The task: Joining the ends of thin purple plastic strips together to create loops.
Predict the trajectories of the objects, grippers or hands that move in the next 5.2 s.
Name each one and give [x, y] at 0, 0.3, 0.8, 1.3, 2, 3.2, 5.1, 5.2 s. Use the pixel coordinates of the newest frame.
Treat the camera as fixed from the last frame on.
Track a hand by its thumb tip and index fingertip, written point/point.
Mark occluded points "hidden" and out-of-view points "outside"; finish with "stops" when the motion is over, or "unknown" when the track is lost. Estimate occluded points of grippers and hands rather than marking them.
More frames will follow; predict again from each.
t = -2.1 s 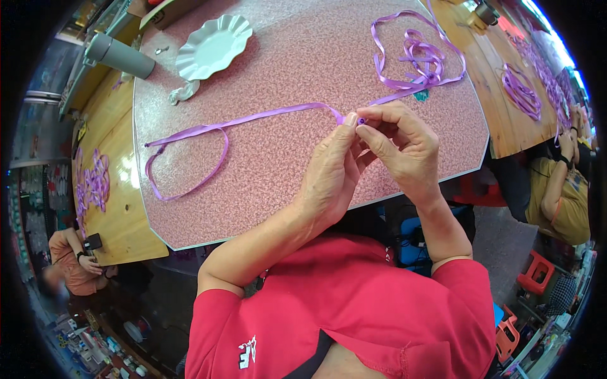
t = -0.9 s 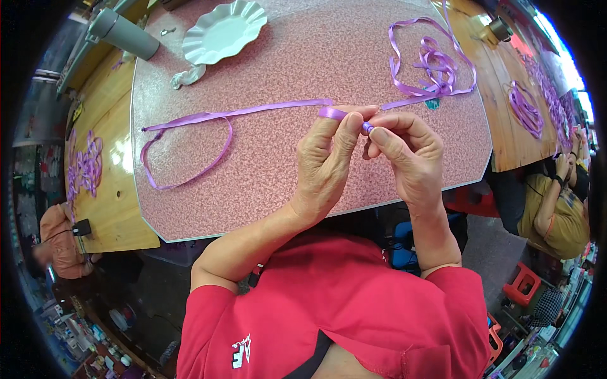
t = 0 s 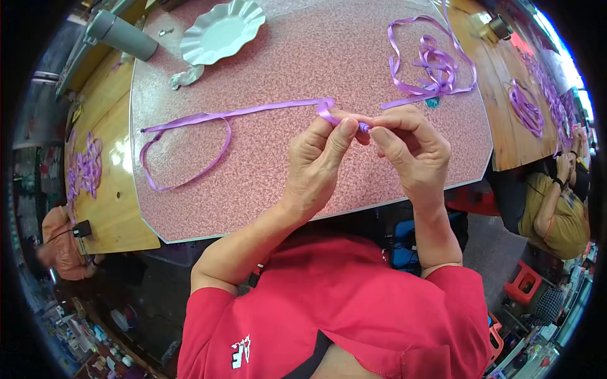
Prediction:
thin purple strip with end connectors: [264, 108] [263, 108] [263, 108] [262, 108] [262, 108] [272, 107] [329, 129] [326, 129]
left hand: [351, 125]/[368, 122] [353, 127]/[366, 121] [354, 126]/[368, 117] [353, 127]/[360, 124] [354, 106]/[361, 115] [363, 106]/[398, 106] [314, 111]/[320, 111] [308, 108]/[315, 105]
right hand: [378, 132]/[378, 118] [373, 134]/[376, 123] [375, 132]/[379, 124] [381, 133]/[387, 125] [371, 128]/[378, 126] [386, 133]/[388, 114] [318, 104]/[308, 97] [319, 101]/[309, 93]

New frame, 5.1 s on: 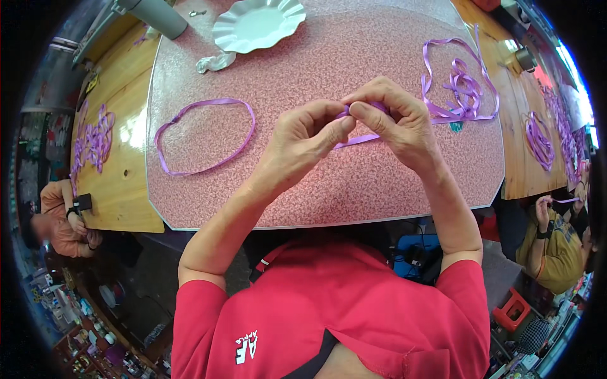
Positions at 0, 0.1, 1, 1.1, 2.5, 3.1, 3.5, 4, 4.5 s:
thin purple strip with end connectors: [363, 138] [360, 138] [347, 130] [347, 130] [352, 128] [349, 114] [349, 121] [351, 127] [353, 121]
left hand: [352, 119]/[355, 119] [348, 115]/[352, 112] [338, 113]/[339, 104] [338, 113]/[340, 105] [341, 125]/[336, 120] [338, 120]/[336, 111] [340, 124]/[336, 116] [339, 120]/[337, 114] [348, 135]/[344, 118]
right hand: [356, 113]/[347, 103] [358, 110]/[349, 100] [357, 107]/[348, 101] [357, 107]/[348, 102] [353, 119]/[350, 115] [354, 118]/[348, 113] [357, 115]/[351, 117] [352, 112]/[346, 110] [350, 124]/[348, 117]

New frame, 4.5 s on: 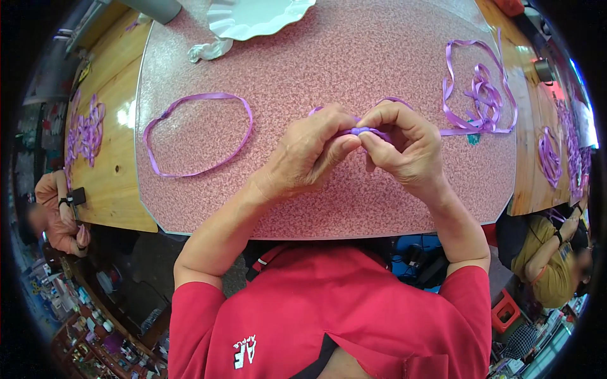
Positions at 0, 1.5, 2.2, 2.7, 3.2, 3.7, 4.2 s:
left hand: [359, 147]/[355, 126] [354, 142]/[355, 127] [355, 156]/[358, 142] [358, 152]/[352, 150] [359, 151]/[353, 144] [355, 143]/[355, 137] [349, 134]/[355, 138]
right hand: [363, 136]/[360, 126] [368, 141]/[364, 129] [371, 151]/[367, 139] [367, 147]/[361, 131] [364, 148]/[363, 130] [376, 135]/[362, 121] [367, 139]/[358, 124]

